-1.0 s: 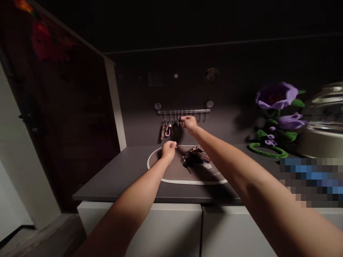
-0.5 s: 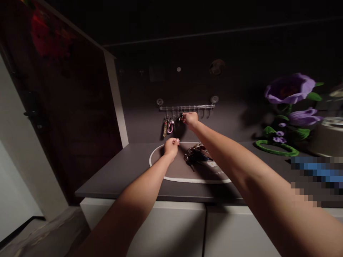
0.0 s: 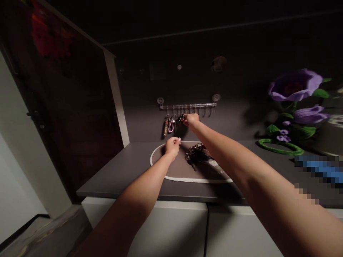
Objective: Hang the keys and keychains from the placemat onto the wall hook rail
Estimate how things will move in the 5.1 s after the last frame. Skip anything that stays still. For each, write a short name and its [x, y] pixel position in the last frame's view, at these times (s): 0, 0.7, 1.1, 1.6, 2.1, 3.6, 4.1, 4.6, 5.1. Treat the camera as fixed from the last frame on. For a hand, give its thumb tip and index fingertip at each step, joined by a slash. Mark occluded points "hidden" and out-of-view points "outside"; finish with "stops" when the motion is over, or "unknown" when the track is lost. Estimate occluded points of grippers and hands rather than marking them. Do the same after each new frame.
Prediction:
silver key ring with keys: hidden hidden hidden hidden hidden [188, 150] [185, 143] [186, 140] [193, 141]
left hand: [180, 139]/[181, 141] [181, 140]/[183, 142] [183, 141]/[184, 143] [189, 147]/[187, 147] [190, 153]/[189, 153] [178, 140]/[179, 141] [176, 135]/[178, 137] [176, 132]/[178, 133] [184, 142]/[185, 141]

